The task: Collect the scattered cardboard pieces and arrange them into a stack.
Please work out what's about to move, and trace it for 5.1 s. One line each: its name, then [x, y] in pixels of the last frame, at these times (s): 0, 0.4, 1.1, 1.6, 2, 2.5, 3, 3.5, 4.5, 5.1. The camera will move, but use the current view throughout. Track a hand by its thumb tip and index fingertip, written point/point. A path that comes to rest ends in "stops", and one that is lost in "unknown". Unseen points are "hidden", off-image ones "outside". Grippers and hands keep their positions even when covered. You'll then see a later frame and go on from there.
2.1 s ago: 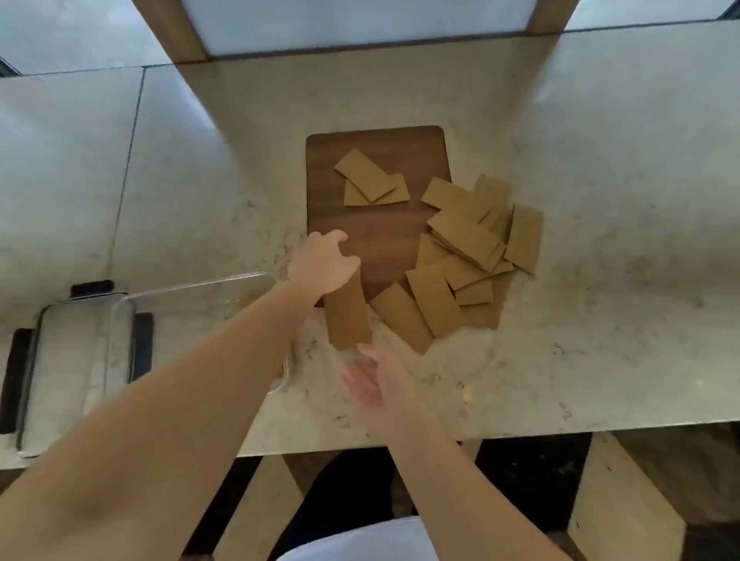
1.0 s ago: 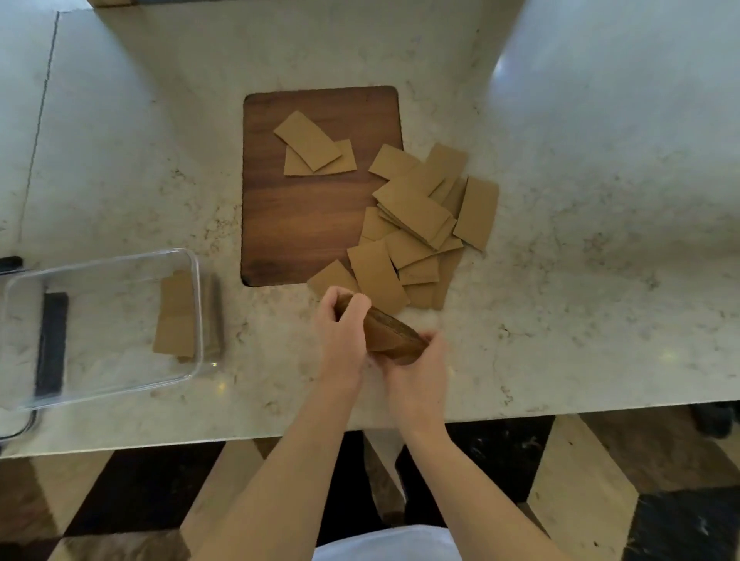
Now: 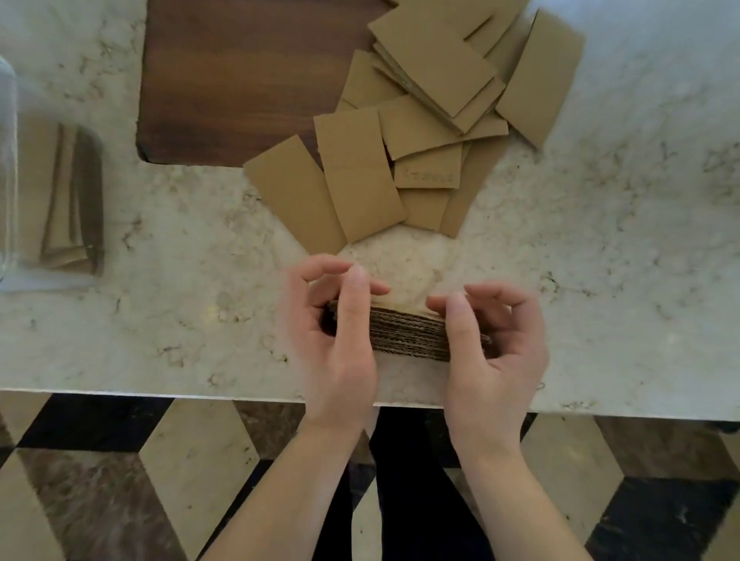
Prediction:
stack of cardboard pieces: [405, 333] [399, 311] [403, 334] [373, 316] [386, 316] stops
bunch of loose cardboard pieces: [437, 64] [437, 64] [437, 64] [437, 64] [432, 57] [450, 28] [421, 135] [446, 116] [449, 125] [436, 204]
left hand: [347, 270]/[351, 266] [342, 292]/[351, 278] [345, 296]/[374, 296] [313, 292]/[344, 284] [319, 296]/[354, 295] [317, 294]/[348, 294] [316, 294]/[347, 294] [316, 292]/[349, 289] stops
right hand: [461, 293]/[472, 287] [467, 285]/[470, 276] [461, 311]/[444, 308] [420, 288]/[396, 295] [444, 68]/[483, 37] [442, 73]/[463, 32] [448, 182]/[449, 96] [466, 153]/[480, 99] [477, 165]/[463, 117] [475, 201]/[444, 156]

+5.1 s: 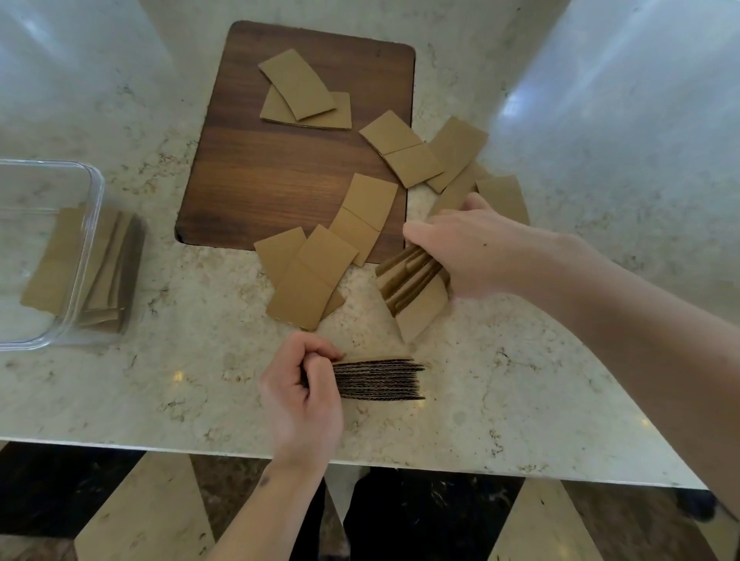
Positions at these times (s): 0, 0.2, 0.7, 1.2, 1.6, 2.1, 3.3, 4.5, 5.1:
stack of cardboard pieces: [370, 379] [368, 380] [343, 380] [368, 370] [383, 365] [384, 357] [360, 368] [360, 380] [363, 380]
bunch of loose cardboard pieces: [413, 287] [382, 276] [335, 348] hidden hidden hidden hidden hidden hidden
overlapping cardboard pieces: [308, 276] [308, 276] [308, 276] [308, 276] [308, 276] [308, 276] [308, 276] [295, 283] [405, 203]
left hand: [311, 357]/[341, 353] [307, 356]/[325, 324] [309, 339]/[319, 319] [311, 335]/[325, 322] [323, 337]/[346, 327] [329, 315]/[341, 312] [307, 328]/[324, 325] [319, 342]/[332, 349] [313, 346]/[327, 343]
right hand: [443, 287]/[419, 253] [403, 300]/[403, 271] [355, 359]/[336, 331] [401, 378]/[426, 318] [433, 349]/[427, 321] [439, 324]/[429, 324] [402, 337]/[393, 339] [325, 291]/[249, 261] [378, 192]/[401, 182]

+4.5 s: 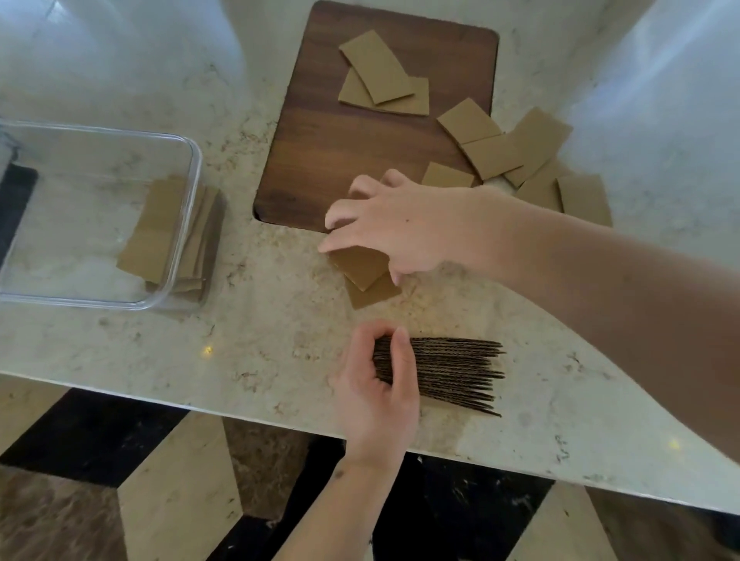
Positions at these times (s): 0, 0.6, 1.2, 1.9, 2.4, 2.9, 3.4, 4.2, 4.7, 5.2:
stack of cardboard pieces: [439, 370] [442, 370] [444, 366] [447, 366] [449, 363] [457, 351] [453, 343] [459, 354] stops
overlapping cardboard pieces: [365, 268] [486, 194] [456, 233] [452, 274] [449, 313] hidden hidden hidden hidden hidden
creased cardboard piece: [446, 178] [446, 178] [435, 235] hidden hidden hidden hidden hidden hidden hidden
curved cardboard piece: [585, 201] [585, 201] [585, 201] [585, 201] [585, 201] [585, 201] [585, 201] [551, 196] [598, 180] [621, 173]
plain cardboard piece: [542, 187] [542, 187] [542, 187] [542, 187] [542, 187] [542, 187] [542, 187] [542, 187] [562, 213] [614, 190]
left hand: [399, 328]/[411, 337] [393, 332]/[405, 330] [396, 326]/[408, 326] [398, 326]/[417, 315] [395, 328]/[411, 312] [398, 322]/[401, 288] [406, 302]/[425, 310] [411, 304]/[429, 309] stops
right hand: [393, 278]/[322, 243] [459, 182]/[479, 173] [430, 225]/[453, 214] [458, 293]/[421, 282] [476, 372]/[506, 313] [507, 346]/[521, 301] [489, 316]/[479, 318] [535, 180]/[548, 197] [565, 174]/[575, 190] [601, 145]/[611, 160]

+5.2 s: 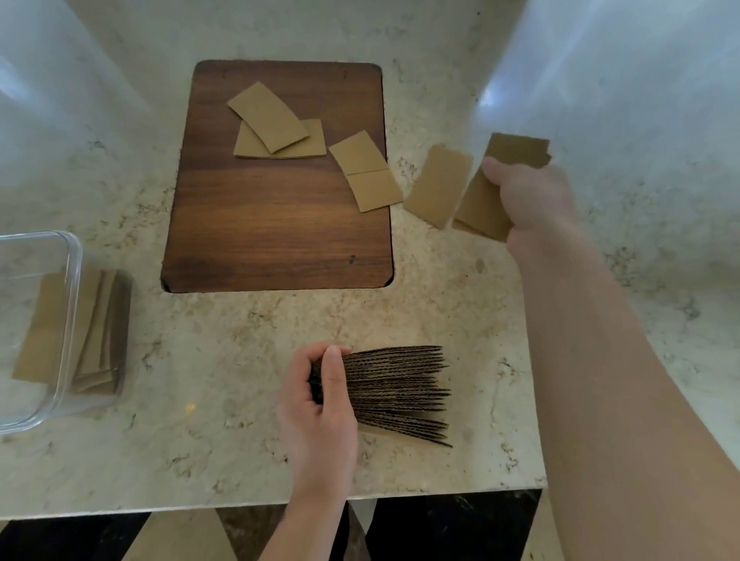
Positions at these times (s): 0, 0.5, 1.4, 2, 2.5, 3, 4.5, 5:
stack of cardboard pieces: [384, 389] [387, 388] [370, 396] [387, 384] [379, 366] [370, 360] stops
curved cardboard piece: [504, 183] [440, 188] hidden hidden hidden hidden hidden hidden
plain cardboard piece: [483, 211] [427, 204] hidden hidden hidden hidden hidden hidden
plain cardboard piece: [438, 185] [435, 157] hidden hidden hidden hidden hidden hidden
creased cardboard piece: [365, 171] [365, 171] [338, 339] hidden hidden hidden hidden hidden
left hand: [327, 347]/[349, 348] [328, 347]/[350, 348] [325, 357]/[290, 314] [335, 347]/[349, 337] [332, 355]/[350, 336] [318, 342]/[336, 318] [308, 330]/[330, 325] [309, 328]/[324, 322]
right hand: [480, 161]/[497, 170] [413, 177]/[450, 168] [354, 345]/[359, 337] [418, 412]/[452, 333] [407, 354]/[426, 309] [404, 335]/[398, 309] [407, 334]/[387, 314] [407, 324]/[388, 312]

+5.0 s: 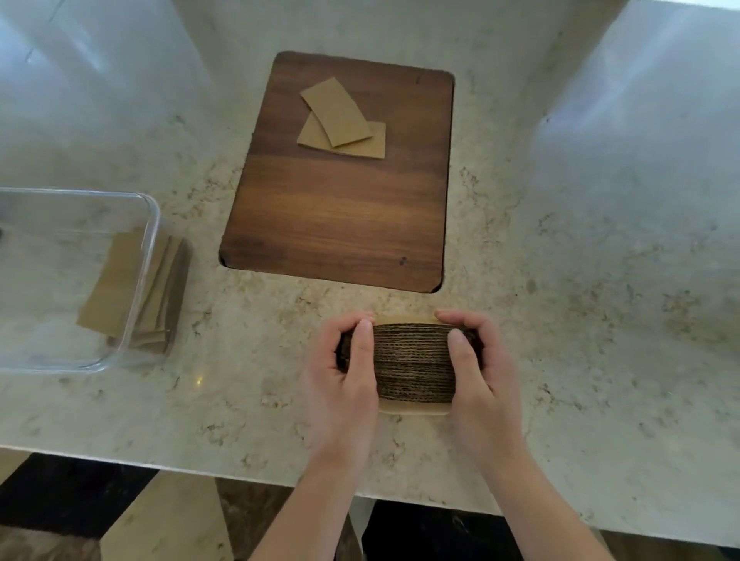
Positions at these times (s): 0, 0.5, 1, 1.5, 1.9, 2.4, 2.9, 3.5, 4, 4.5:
stack of cardboard pieces: [412, 364] [411, 370] [411, 370] [413, 367] [410, 366] [414, 362] [409, 356] [404, 352] [410, 346] [399, 354]
crossed pair of cardboard pieces: [340, 121] [340, 121] [343, 128] [397, 204] [391, 318] hidden hidden hidden hidden hidden
left hand: [358, 322]/[372, 319] [361, 327]/[375, 320] [361, 322]/[377, 318] [362, 322]/[376, 316] [362, 323]/[331, 278] [349, 318]/[380, 310] [349, 322]/[377, 312] [348, 328]/[371, 310] [348, 337]/[356, 300] [357, 325]/[372, 314]
right hand: [456, 333]/[437, 319] [385, 146]/[388, 146] [333, 139]/[375, 125] [418, 240]/[416, 201] [440, 320]/[398, 313] [442, 379]/[466, 309] [454, 356]/[488, 305] [447, 332]/[436, 309] [459, 348]/[465, 298] [408, 398]/[421, 313]

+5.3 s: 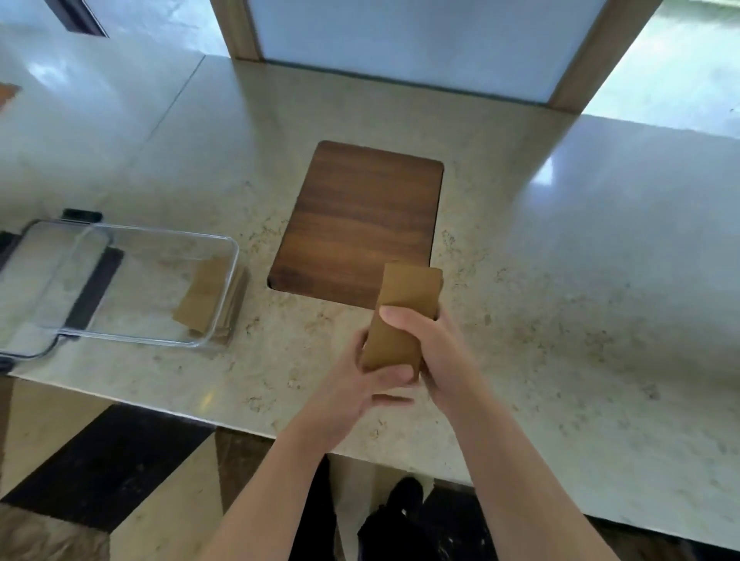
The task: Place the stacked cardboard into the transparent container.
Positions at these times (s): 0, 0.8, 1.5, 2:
stack of cardboard pieces: [402, 318] [143, 295] [111, 261] [103, 265]
left hand: [418, 369]/[395, 331] [92, 312]/[139, 288] [97, 270]/[96, 290] [91, 269]/[70, 229]
right hand: [378, 317]/[393, 298] [152, 274]/[185, 272] [91, 237]/[110, 259] [83, 246]/[136, 261]

